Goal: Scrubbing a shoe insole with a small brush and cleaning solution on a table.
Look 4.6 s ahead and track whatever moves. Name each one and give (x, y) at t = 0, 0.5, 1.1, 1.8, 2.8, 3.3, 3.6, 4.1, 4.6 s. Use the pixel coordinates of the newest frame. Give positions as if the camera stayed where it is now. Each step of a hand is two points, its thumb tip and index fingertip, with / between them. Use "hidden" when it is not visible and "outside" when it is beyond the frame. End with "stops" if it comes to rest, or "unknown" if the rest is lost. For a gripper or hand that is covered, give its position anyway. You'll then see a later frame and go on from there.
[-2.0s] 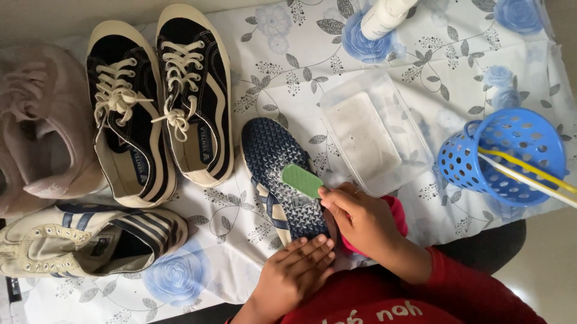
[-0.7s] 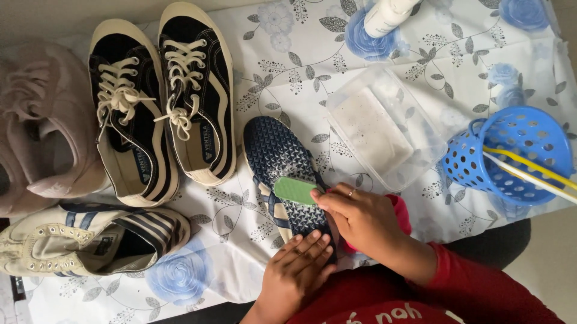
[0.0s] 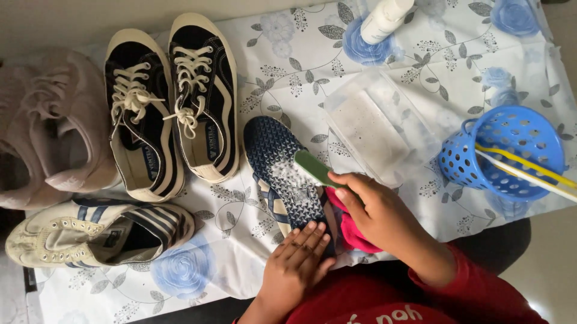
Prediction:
small green scrubbing brush: (315, 169) (296, 169) (280, 139) (306, 164) (272, 157) (292, 183) (269, 159) (258, 153) (281, 179)
right hand: (341, 193)/(331, 179) (326, 194)/(313, 176) (301, 163)/(293, 144) (331, 191)/(320, 169) (294, 182)/(285, 164) (317, 207)/(307, 189) (291, 176)/(284, 160) (281, 175)/(273, 158) (309, 201)/(295, 184)

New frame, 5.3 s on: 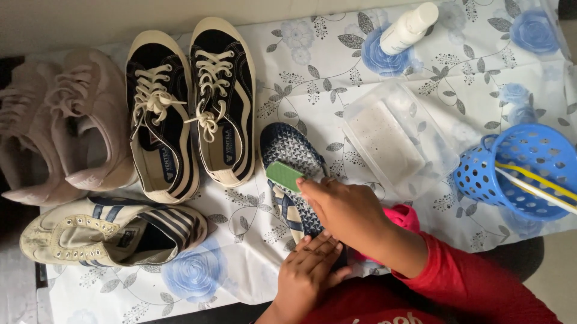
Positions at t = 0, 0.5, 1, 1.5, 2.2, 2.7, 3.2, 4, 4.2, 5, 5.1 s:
small green scrubbing brush: (287, 177) (286, 170) (329, 201) (300, 143) (320, 195) (326, 192) (303, 156) (305, 143) (318, 152) (301, 143) (297, 137)
right hand: (310, 194)/(302, 185) (311, 191)/(301, 177) (357, 228)/(343, 212) (319, 170)/(313, 151) (342, 223)/(331, 203) (350, 219)/(341, 200) (322, 179)/(316, 163) (322, 166)/(317, 153) (334, 176)/(329, 164) (320, 168)/(315, 148) (320, 165)/(311, 142)

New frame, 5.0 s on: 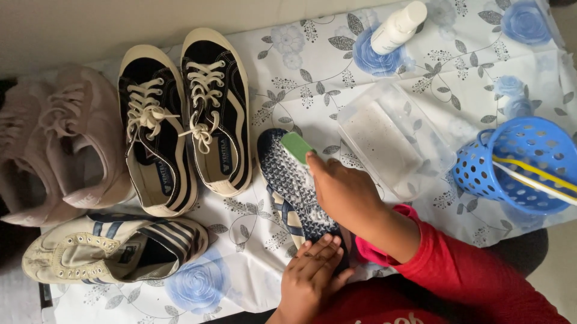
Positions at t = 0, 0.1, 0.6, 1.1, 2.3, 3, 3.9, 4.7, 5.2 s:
small green scrubbing brush: (298, 148) (293, 143) (290, 144) (318, 188) (292, 148) (317, 196) (292, 171) (270, 138) (288, 177)
right hand: (317, 173)/(312, 153) (318, 169)/(307, 147) (310, 172)/(303, 152) (341, 220)/(333, 198) (313, 172)/(305, 154) (342, 223)/(330, 204) (315, 192)/(307, 174) (286, 157)/(285, 151) (312, 191)/(304, 181)

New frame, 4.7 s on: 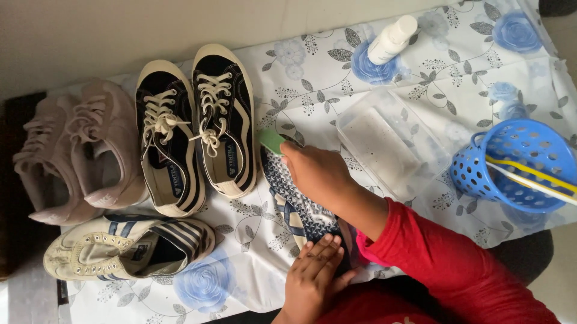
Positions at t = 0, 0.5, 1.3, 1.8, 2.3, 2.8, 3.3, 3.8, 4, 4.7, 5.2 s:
small green scrubbing brush: (273, 142) (291, 178) (277, 137) (298, 150) (320, 201) (290, 160) (287, 134) (300, 147) (305, 157) (302, 197) (270, 148)
right hand: (288, 160)/(288, 155) (313, 191)/(306, 182) (295, 151)/(294, 142) (313, 172)/(311, 157) (343, 229)/(333, 207) (310, 179)/(304, 163) (304, 152)/(300, 139) (315, 172)/(313, 155) (323, 184)/(318, 165) (327, 219)/(316, 203) (287, 159)/(283, 152)

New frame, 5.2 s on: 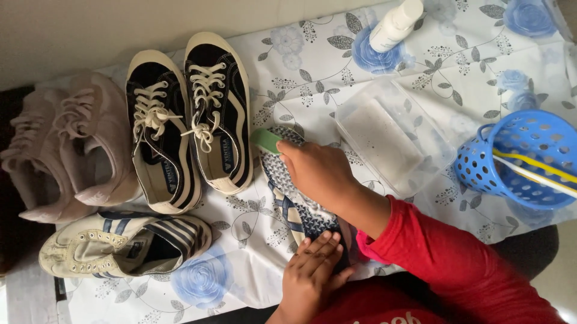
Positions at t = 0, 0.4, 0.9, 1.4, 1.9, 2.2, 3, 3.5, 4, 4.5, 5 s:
small green scrubbing brush: (268, 141) (276, 161) (310, 198) (285, 157) (273, 130) (284, 141) (319, 178) (291, 144) (290, 133) (307, 151) (322, 185)
right hand: (286, 154)/(281, 146) (303, 183)/(290, 166) (341, 220)/(327, 205) (309, 173)/(300, 163) (300, 143)/(293, 140) (306, 162)/(298, 148) (339, 203)/(332, 186) (314, 163)/(306, 150) (305, 154)/(303, 142) (324, 178)/(320, 160) (340, 212)/(334, 192)

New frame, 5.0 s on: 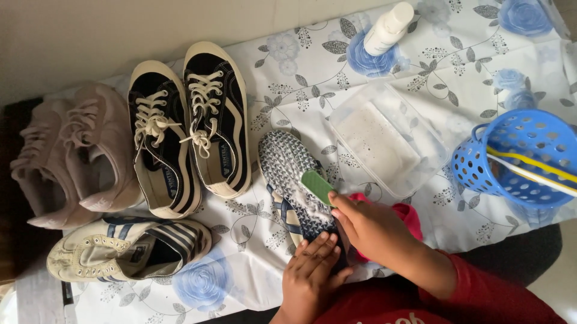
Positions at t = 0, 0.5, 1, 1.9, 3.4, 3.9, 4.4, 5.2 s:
small green scrubbing brush: (319, 188) (303, 193) (277, 150) (320, 197) (310, 169) (324, 214) (294, 168) (298, 174)
right hand: (337, 215)/(331, 195) (326, 217)/(317, 199) (294, 163)/(295, 156) (339, 222)/(333, 204) (327, 195)/(323, 177) (346, 239)/(337, 221) (317, 185)/(312, 179) (316, 200)/(310, 180)

